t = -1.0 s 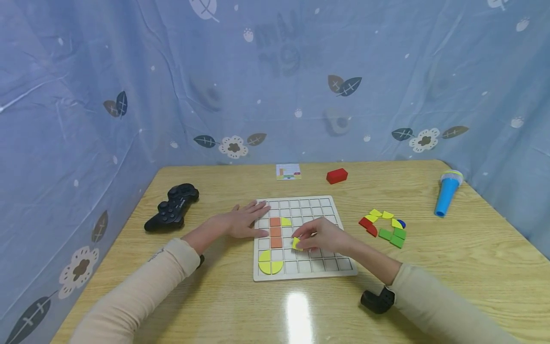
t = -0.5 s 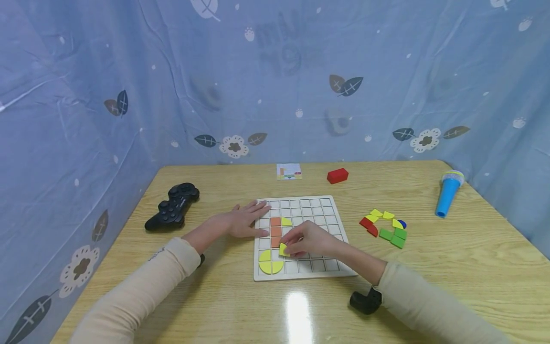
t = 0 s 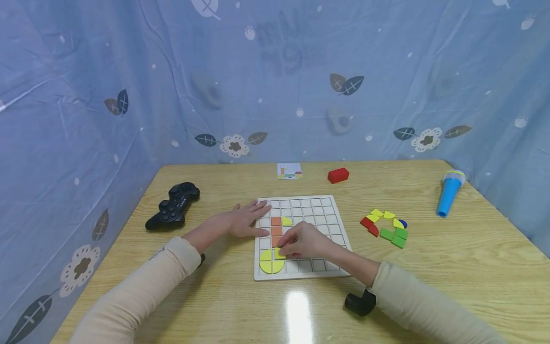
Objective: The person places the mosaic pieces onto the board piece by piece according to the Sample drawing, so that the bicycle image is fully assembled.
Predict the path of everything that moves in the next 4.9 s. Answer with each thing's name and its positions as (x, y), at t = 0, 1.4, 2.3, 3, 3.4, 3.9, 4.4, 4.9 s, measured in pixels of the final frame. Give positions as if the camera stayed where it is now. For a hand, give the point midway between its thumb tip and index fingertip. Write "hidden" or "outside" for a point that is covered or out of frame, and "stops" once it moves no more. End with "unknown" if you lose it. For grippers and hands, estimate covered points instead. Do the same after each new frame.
right hand: (280, 253) (313, 239) (362, 229) (406, 223) (412, 228) (401, 237) (394, 242) (397, 242)

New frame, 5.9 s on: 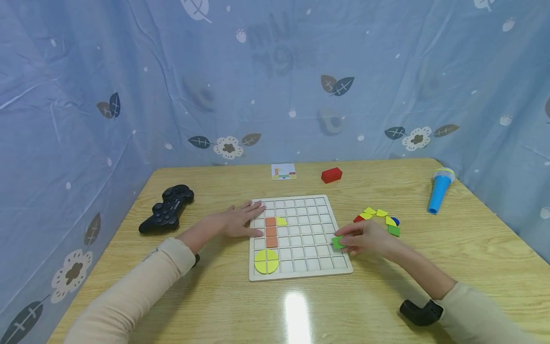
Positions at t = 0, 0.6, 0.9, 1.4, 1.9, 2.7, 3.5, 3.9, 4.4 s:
green square tile: (338, 244) (313, 247) (301, 249) (290, 250) (285, 252) stops
right hand: (340, 241) (314, 245) (302, 248) (291, 250) (286, 252) (300, 243) (346, 230) (375, 221) (399, 213)

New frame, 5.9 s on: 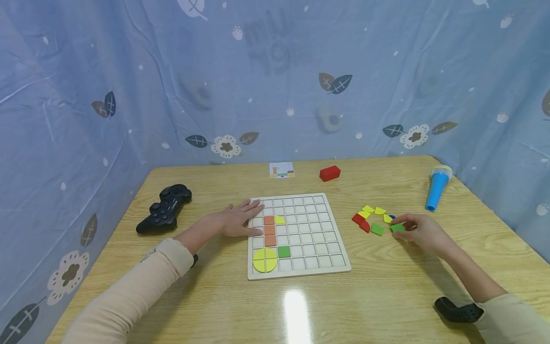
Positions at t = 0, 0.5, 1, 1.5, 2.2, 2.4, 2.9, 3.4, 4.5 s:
green square tile: (397, 227) (387, 226) (359, 231) (330, 239) (302, 248) (298, 248) stops
right hand: (395, 230) (389, 224) (362, 230) (333, 239) (305, 246) (301, 247) (299, 247) (310, 241) (374, 213)

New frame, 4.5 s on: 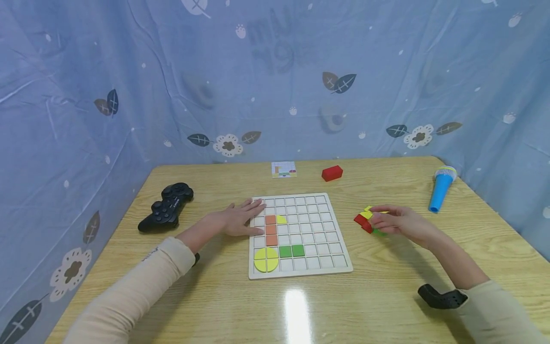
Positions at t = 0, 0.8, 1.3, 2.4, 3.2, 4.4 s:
green square tile: (376, 232) (376, 232) (378, 231) (367, 229) (331, 245) (311, 250)
right hand: (376, 214) (382, 223) (377, 230) (370, 227) (334, 243) (313, 246)

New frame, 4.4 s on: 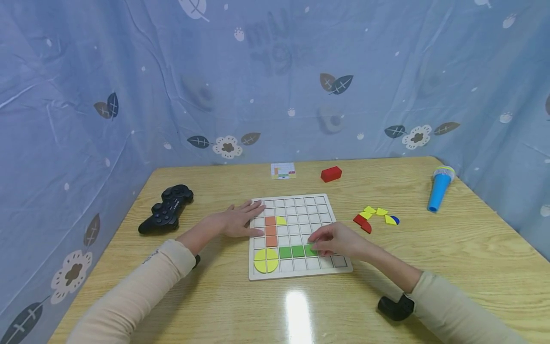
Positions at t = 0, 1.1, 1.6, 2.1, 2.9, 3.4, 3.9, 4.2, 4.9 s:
blue semicircle tile: (396, 220) (396, 220) (396, 220) (396, 220) (396, 220) (398, 218) (395, 220) (386, 219) (355, 233)
right hand: (312, 246) (358, 233) (383, 224) (403, 211) (396, 216) (396, 218) (399, 215) (391, 218) (360, 233)

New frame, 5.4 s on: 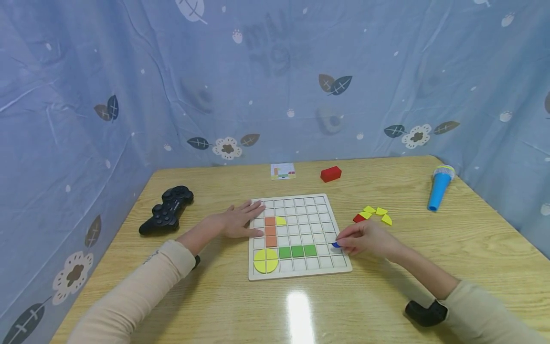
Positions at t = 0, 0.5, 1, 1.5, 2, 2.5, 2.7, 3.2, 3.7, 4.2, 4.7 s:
blue semicircle tile: (336, 245) (321, 252) (311, 255) (302, 261) stops
right hand: (340, 245) (325, 252) (315, 256) (305, 261) (300, 262) (299, 261) (300, 258) (321, 243) (353, 222) (375, 207) (393, 206)

